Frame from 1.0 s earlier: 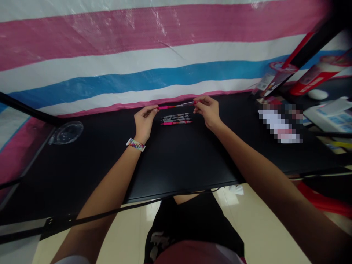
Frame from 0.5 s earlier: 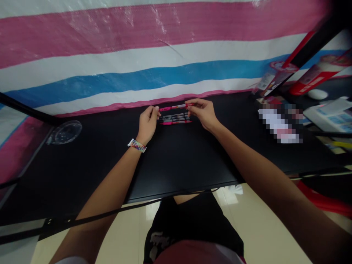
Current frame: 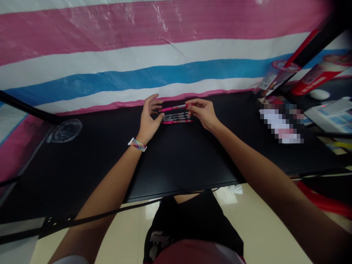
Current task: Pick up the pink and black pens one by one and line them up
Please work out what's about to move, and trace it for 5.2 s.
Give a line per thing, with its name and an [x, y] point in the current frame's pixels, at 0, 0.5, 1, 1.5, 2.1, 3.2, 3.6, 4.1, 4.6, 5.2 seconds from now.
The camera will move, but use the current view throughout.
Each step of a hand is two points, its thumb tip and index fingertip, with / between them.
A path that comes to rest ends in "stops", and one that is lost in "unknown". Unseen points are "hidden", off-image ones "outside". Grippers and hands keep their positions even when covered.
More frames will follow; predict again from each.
left hand: [169, 111]/[159, 97] [166, 111]/[167, 112] [168, 113]/[168, 112] [168, 113]/[169, 111] [168, 111]/[167, 109] [170, 112]/[169, 109] [169, 112]/[169, 109] [169, 112]/[168, 110] [168, 110]/[167, 107] [162, 112]/[164, 108]
right hand: [186, 107]/[186, 103] [186, 108]/[186, 104] [188, 108]/[187, 106] [188, 107]/[187, 104] [194, 98]/[183, 100] [196, 95]/[185, 102] [195, 96]/[185, 101] [194, 95]/[185, 102] [190, 99]/[182, 102] [187, 110]/[180, 109]

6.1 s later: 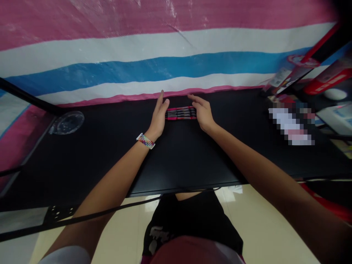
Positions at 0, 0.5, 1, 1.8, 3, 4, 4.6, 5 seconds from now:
pink pen: [181, 118] [183, 124] [178, 127] [182, 109] [179, 104] [181, 103] stops
left hand: [166, 99]/[166, 90] [170, 105]/[173, 106] [168, 103]/[170, 109] [175, 109]/[177, 107] [171, 105]/[169, 105] [164, 99]/[165, 112] [163, 99]/[163, 111] [163, 106]/[163, 104]
right hand: [191, 102]/[186, 95] [191, 113]/[183, 105] [179, 127]/[177, 128] [187, 105]/[187, 106] [190, 104]/[189, 99] [190, 103]/[190, 98] [192, 102]/[192, 97] [195, 99]/[194, 96]

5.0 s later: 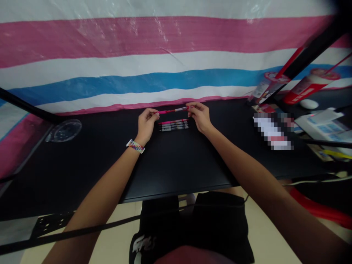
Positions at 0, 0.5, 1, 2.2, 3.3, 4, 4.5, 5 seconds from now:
left hand: [158, 114]/[158, 113] [159, 113]/[160, 111] [160, 113]/[160, 110] [156, 110]/[158, 116] [163, 116]/[162, 114] [163, 115]/[157, 104] [160, 112]/[161, 110] [160, 111]/[162, 120]

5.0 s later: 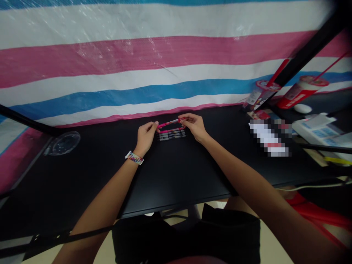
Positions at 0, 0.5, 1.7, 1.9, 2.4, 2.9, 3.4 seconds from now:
left hand: [157, 121]/[159, 130] [156, 121]/[160, 127] [162, 124]/[163, 121] stops
right hand: [180, 121]/[178, 118] [179, 121]/[178, 117] [186, 114]/[179, 114] [187, 113]/[180, 113] [188, 113]/[181, 113] [187, 112]/[181, 113] [189, 110]/[180, 113]

